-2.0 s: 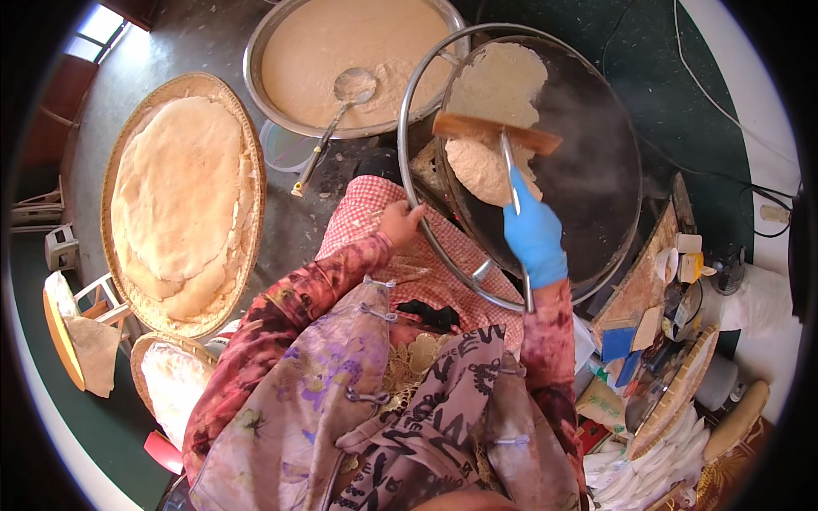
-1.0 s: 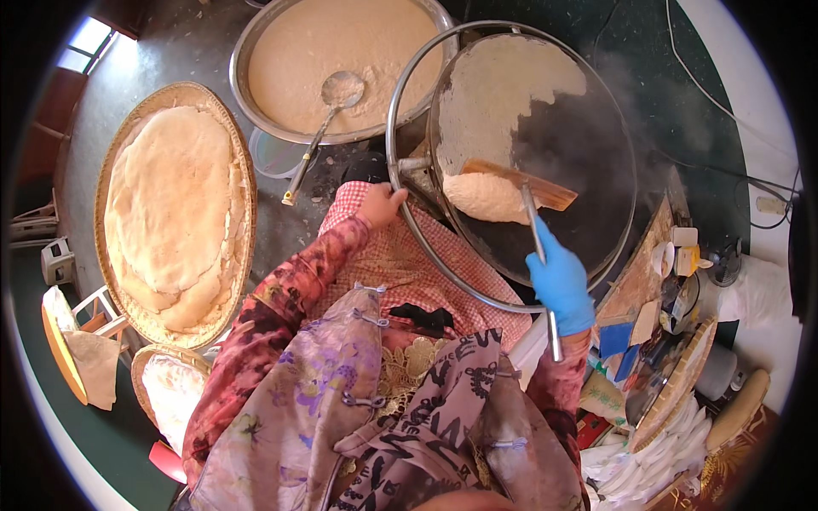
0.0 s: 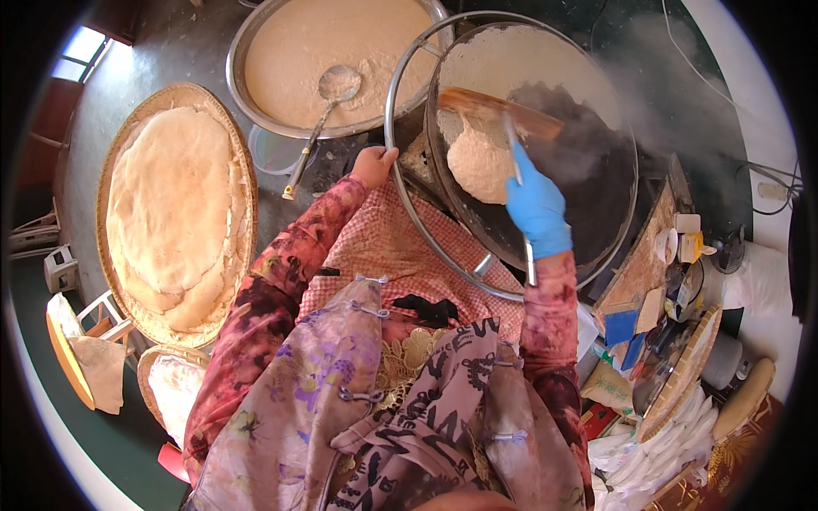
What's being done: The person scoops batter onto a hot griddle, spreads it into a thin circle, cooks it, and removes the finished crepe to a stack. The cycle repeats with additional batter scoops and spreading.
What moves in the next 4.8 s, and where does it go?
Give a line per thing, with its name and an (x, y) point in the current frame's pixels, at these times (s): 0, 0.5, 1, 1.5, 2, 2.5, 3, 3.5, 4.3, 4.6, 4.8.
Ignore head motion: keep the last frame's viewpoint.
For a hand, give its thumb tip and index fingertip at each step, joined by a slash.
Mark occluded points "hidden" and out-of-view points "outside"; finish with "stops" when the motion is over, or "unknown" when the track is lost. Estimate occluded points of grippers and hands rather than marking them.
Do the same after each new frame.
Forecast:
wooden T-shaped batter spreader with metal handle: (509, 126) (498, 130) (504, 150) (518, 173) (521, 165) (517, 131) (500, 118) (498, 125) (498, 89) (498, 74) (526, 84)
left hand: (397, 153)/(395, 166) (411, 201)/(405, 208) (396, 164)/(396, 173) (404, 177)/(400, 187) (404, 194)/(409, 201) (399, 161)/(401, 171) (416, 204)/(415, 208) (395, 153)/(397, 161) (395, 151)/(398, 162) (409, 207)/(413, 214) (404, 196)/(408, 201)
right hand: (521, 197)/(522, 156) (516, 199)/(518, 158) (517, 210)/(519, 171) (523, 219)/(525, 178) (522, 213)/(526, 172) (521, 194)/(526, 157) (512, 188)/(517, 147) (515, 190)/(517, 149) (521, 162)/(523, 125) (545, 120)/(537, 94) (576, 135)/(565, 109)

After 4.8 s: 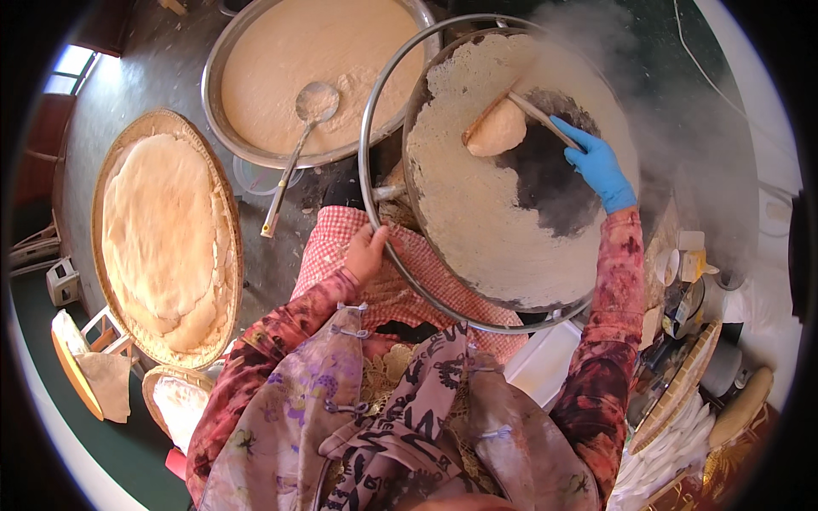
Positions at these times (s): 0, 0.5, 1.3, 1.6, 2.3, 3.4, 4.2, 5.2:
wooden T-shaped batter spreader with metal handle: (518, 101) (535, 114) (544, 150) (545, 136) (542, 142) (542, 178) (546, 172) (515, 190)
left hand: (385, 227)/(390, 231) (377, 176)/(382, 182) (395, 236)/(398, 243) (399, 242)/(401, 247) (391, 241)/(394, 249) (374, 202)/(378, 210) (382, 218)/(385, 223) (403, 250)/(405, 252)
right hand: (573, 159)/(562, 129) (561, 167)/(559, 136) (553, 200)/(561, 173) (552, 202)/(562, 174) (549, 213)/(555, 183) (552, 226)/(554, 195) (563, 224)/(564, 195) (503, 264)/(525, 226)

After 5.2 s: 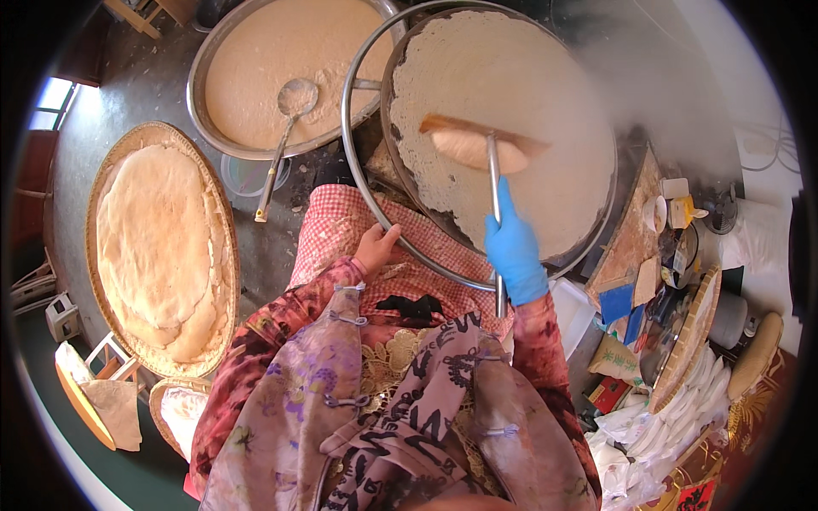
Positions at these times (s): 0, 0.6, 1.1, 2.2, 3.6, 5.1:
wooden T-shaped batter spreader with metal handle: (492, 147) (523, 166) (359, 48) (486, 152) (475, 199) (516, 154)
blue scraper with wooden edge: (615, 303) (615, 303) (615, 303) (615, 303) (527, 256) (534, 270)
left hand: (395, 224)/(397, 228) (390, 218)/(394, 224) (379, 200)/(384, 210) (485, 219)/(484, 210) (439, 213)/(431, 254) (464, 199)/(472, 219)
right hand: (492, 218)/(507, 180) (557, 211)/(555, 199) (421, 82)/(418, 74) (493, 246)/(513, 220) (549, 254)/(530, 246) (556, 283)/(553, 270)

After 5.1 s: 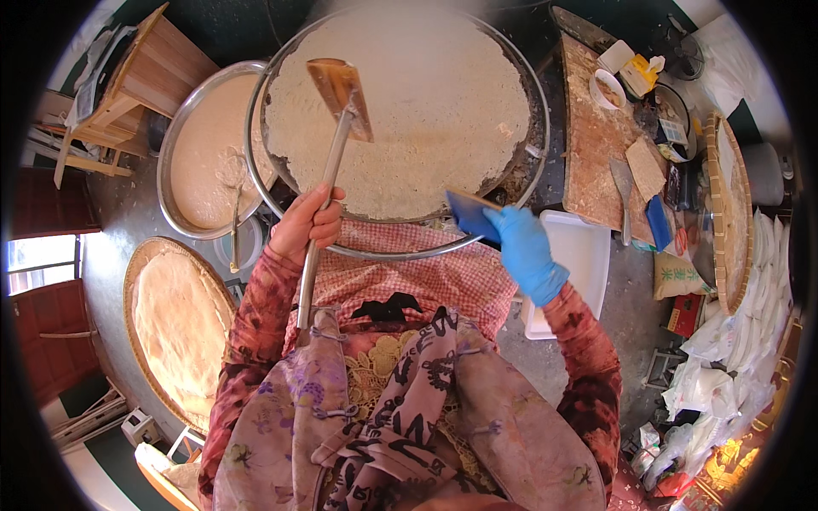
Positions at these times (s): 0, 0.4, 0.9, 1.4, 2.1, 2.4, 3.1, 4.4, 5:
wooden T-shaped batter spreader with metal handle: (345, 121) (292, 135) (248, 150) (228, 152) (266, 136) (272, 138) (267, 157) (532, 307) (532, 307)
blue scraper with wooden edge: (476, 215) (501, 171) (460, 122) (421, 106) (534, 109) (501, 176) (471, 188) (548, 278) (566, 258)
left hand: (322, 184)/(341, 196) (296, 198)/(318, 205) (280, 208)/(301, 211) (273, 215)/(293, 219) (290, 213)/(305, 217) (294, 208)/(308, 211) (311, 196)/(333, 203) (342, 235)/(349, 241) (290, 209)/(292, 209)
right hand: (510, 216)/(500, 205) (525, 180)/(517, 169) (480, 141)/(476, 128) (439, 111)/(428, 106) (554, 124)/(546, 113) (530, 188)/(516, 174) (486, 204)/(480, 186) (558, 280)/(540, 281) (568, 269)/(569, 259)

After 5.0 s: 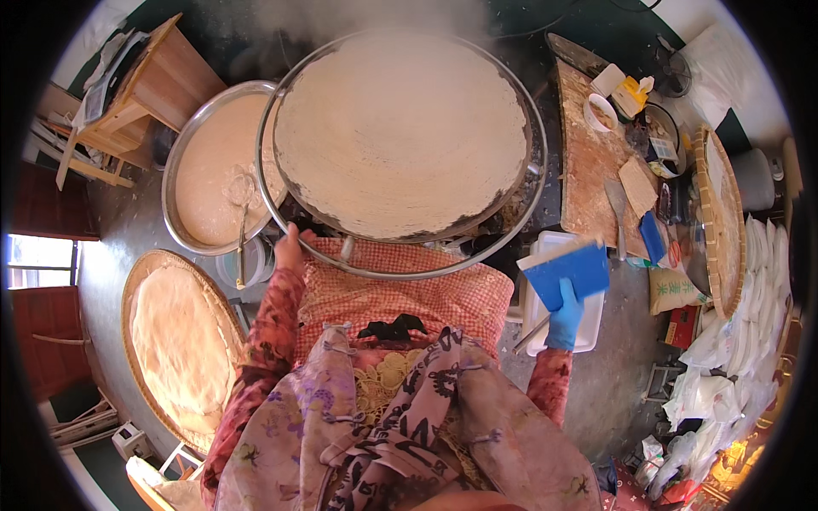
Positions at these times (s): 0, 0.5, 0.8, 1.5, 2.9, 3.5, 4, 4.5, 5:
blue scraper with wooden edge: (565, 275) (505, 181) (469, 243) (410, 239) (504, 161) (504, 180) (424, 249) (500, 167) (485, 152)
left hand: (297, 229)/(298, 230) (328, 252)/(335, 258) (312, 239)/(317, 245) (321, 242)/(327, 247) (340, 259)/(347, 262) (307, 237)/(311, 244) (295, 226)/(301, 234) stops
right hand: (567, 285)/(567, 277) (506, 197)/(501, 177) (473, 259)/(466, 240) (424, 263)/(417, 243) (513, 181)/(509, 165) (515, 203)/(510, 190) (458, 259)/(451, 244) (517, 174)/(510, 160) (505, 164)/(493, 147)

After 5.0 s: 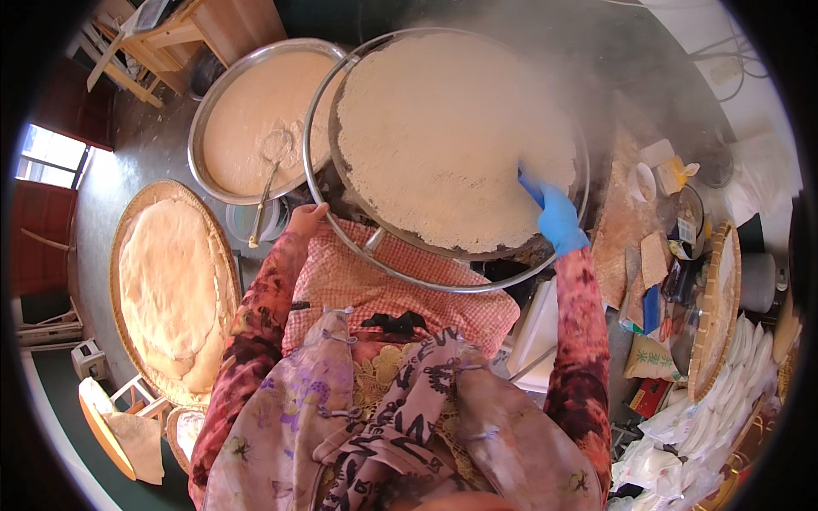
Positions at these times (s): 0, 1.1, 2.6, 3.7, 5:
blue scraper with wooden edge: (532, 187) (339, 176) (416, 183) (497, 262) (487, 200)
left hand: (326, 204)/(329, 211) (364, 237)/(364, 245) (417, 274)/(420, 287) (365, 234)/(370, 239) (317, 223)/(325, 228)
right hand: (547, 204)/(540, 184) (362, 188)/(364, 180) (411, 191)/(413, 192) (501, 278)/(504, 263) (493, 213)/(495, 195)

